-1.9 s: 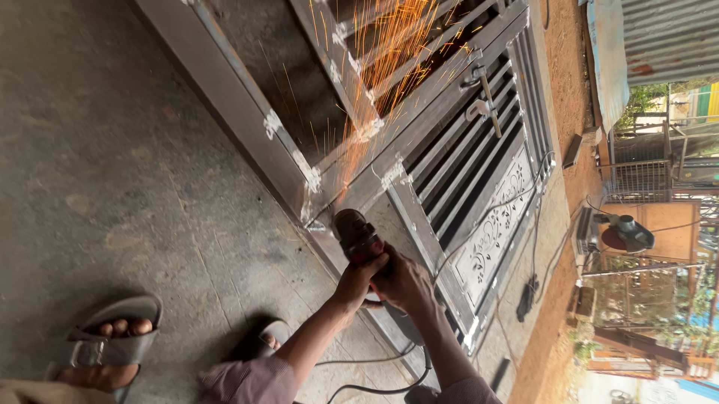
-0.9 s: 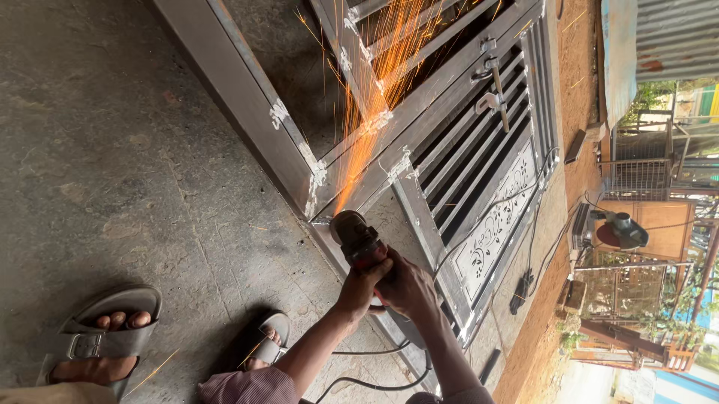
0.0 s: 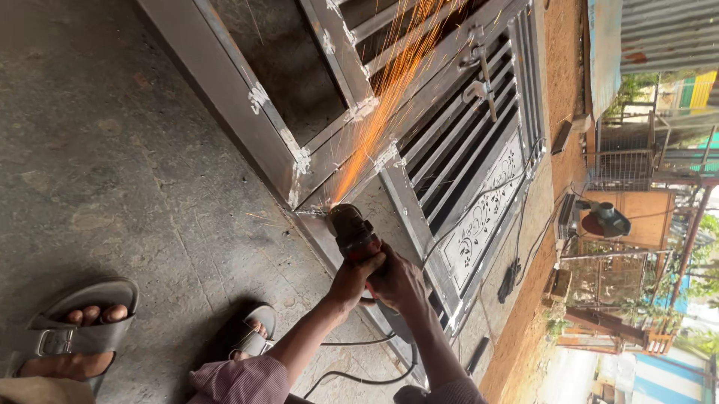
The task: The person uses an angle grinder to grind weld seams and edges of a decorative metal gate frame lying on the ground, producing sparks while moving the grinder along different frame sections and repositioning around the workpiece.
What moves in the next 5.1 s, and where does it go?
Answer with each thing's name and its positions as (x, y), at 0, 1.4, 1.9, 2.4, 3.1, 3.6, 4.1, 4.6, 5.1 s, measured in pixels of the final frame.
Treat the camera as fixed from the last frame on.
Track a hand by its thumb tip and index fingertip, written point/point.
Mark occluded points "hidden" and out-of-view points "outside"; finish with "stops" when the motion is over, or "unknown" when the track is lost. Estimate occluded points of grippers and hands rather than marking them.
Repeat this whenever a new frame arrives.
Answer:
red and black corded angle grinder: (364, 251) (361, 252) (356, 247) (354, 247) (347, 246) (349, 245) (352, 244) stops
left hand: (386, 249)/(380, 243) (383, 252)/(379, 244) (379, 247)/(375, 241) (375, 246)/(371, 241) (367, 244)/(364, 238) (368, 244)/(361, 235) (372, 240)/(360, 231) (373, 238)/(370, 232) (374, 237)/(366, 230)
right hand: (367, 265)/(373, 237) (363, 267)/(369, 239) (360, 265)/(364, 238) (358, 262)/(364, 234) (353, 262)/(356, 231) (359, 257)/(359, 228) (358, 258)/(360, 229) (362, 254)/(363, 229) (362, 252)/(365, 229)

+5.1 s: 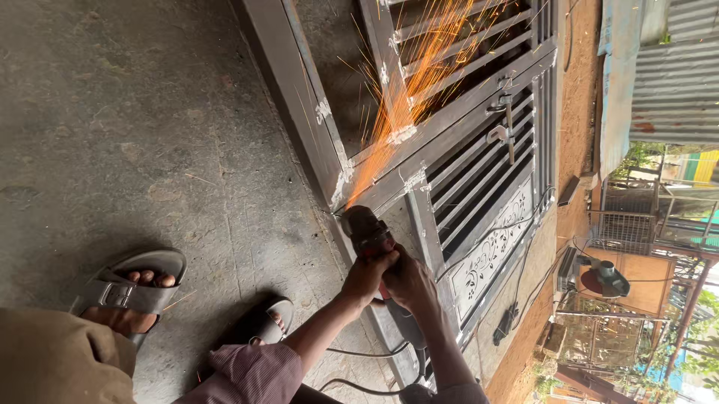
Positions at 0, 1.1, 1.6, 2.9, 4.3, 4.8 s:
left hand: (401, 248)/(391, 243) (391, 248)/(383, 244) (398, 251)/(390, 250) (398, 245)/(393, 247) (403, 252)/(386, 244) (397, 243)/(374, 236)

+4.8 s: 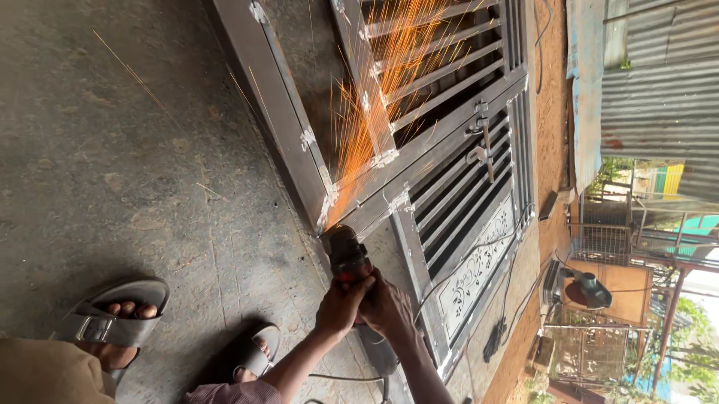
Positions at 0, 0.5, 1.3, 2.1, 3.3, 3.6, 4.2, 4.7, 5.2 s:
red and black corded angle grinder: (354, 273) (353, 272) (355, 278) (364, 278) (362, 280) (358, 279) (355, 277) (349, 282) (359, 287)
left hand: (383, 265)/(360, 258) (382, 262)/(360, 250) (387, 268)/(374, 257) (391, 276)/(383, 274) (382, 282)/(380, 276) (380, 281)/(377, 274) (373, 282)/(367, 274) (370, 285)/(366, 280) (382, 289)/(372, 280)
right hand: (357, 286)/(364, 268) (354, 293)/(363, 272) (358, 294)/(367, 271) (358, 291)/(369, 269) (363, 294)/(371, 271) (356, 294)/(367, 273) (361, 294)/(366, 271) (351, 300)/(363, 273) (360, 310)/(370, 277)

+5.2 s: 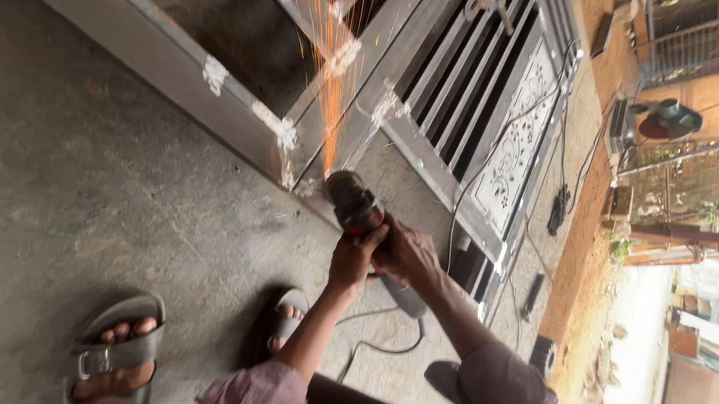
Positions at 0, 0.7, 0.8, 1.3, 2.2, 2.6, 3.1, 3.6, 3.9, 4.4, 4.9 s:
red and black corded angle grinder: (367, 226) (372, 216) (364, 215) (375, 221) (375, 212) (374, 211) (371, 217) (371, 216) (372, 218) (361, 214) (355, 218)
left hand: (389, 222)/(380, 213) (396, 210)/(389, 205) (391, 209)/(384, 201) (400, 213)/(389, 204) (395, 210)/(387, 202) (391, 210)/(383, 206) (395, 204)/(387, 195) (395, 215)/(384, 206) (392, 214)/(385, 207) (378, 208)/(371, 201) (375, 207)/(368, 199)
right hand: (377, 248)/(378, 209) (380, 234)/(382, 205) (376, 231)/(378, 203) (385, 234)/(386, 213) (382, 231)/(384, 203) (381, 227)/(383, 205) (382, 232)/(383, 211) (384, 234)/(386, 214) (384, 232)/(384, 212) (377, 230)/(376, 207) (369, 234)/(370, 209)

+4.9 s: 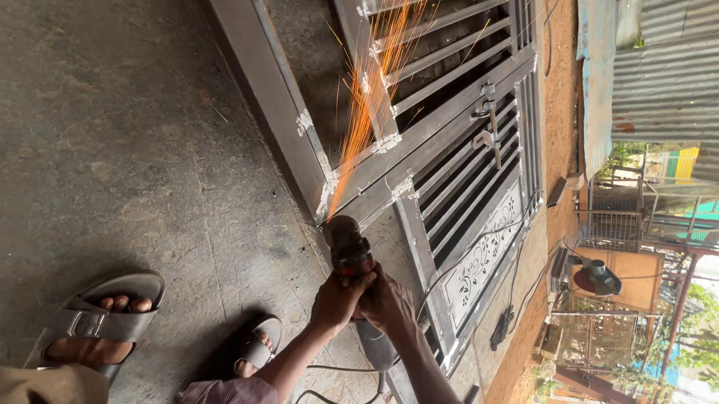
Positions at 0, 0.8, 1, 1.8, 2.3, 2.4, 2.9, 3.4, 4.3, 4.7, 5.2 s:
red and black corded angle grinder: (356, 267) (358, 271) (354, 273) (373, 276) (371, 276) (373, 272) (366, 267) (355, 269) (339, 266) (350, 275) (387, 311)
left hand: (385, 261)/(374, 254) (380, 270)/(363, 262) (378, 271)/(361, 266) (398, 273)/(370, 272) (403, 270)/(383, 268) (403, 265)/(384, 265) (397, 263)/(380, 254) (380, 266)/(367, 251) (363, 267)/(349, 250) (377, 275)/(360, 253) (395, 304)/(389, 282)
right hand: (360, 286)/(366, 265) (355, 292)/(368, 268) (356, 298)/(367, 271) (372, 288)/(382, 278) (376, 296)/(384, 279) (372, 297)/(382, 278) (366, 286)/(377, 262) (341, 297)/(364, 265) (335, 291)/(355, 257) (351, 301)/(366, 274) (375, 381)/(352, 353)

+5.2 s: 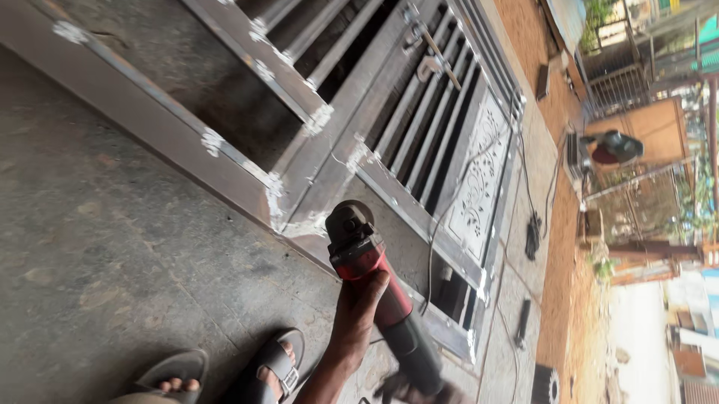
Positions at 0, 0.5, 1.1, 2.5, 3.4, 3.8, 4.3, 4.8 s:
red and black corded angle grinder: (377, 285) (391, 337) (361, 292) (470, 286) (421, 230) (420, 231) (425, 231) (424, 227)
left hand: (380, 277)/(373, 255) (402, 340)/(395, 324) (373, 290)/(364, 272) (493, 303)/(474, 282) (444, 221)/(415, 228) (442, 223)/(430, 232) stops
right hand: (397, 350)/(371, 331) outside (455, 329)/(461, 324) (469, 290)/(462, 281) (440, 249)/(435, 244) (441, 244)/(434, 243) (443, 243)/(438, 241) (441, 239)/(435, 237)

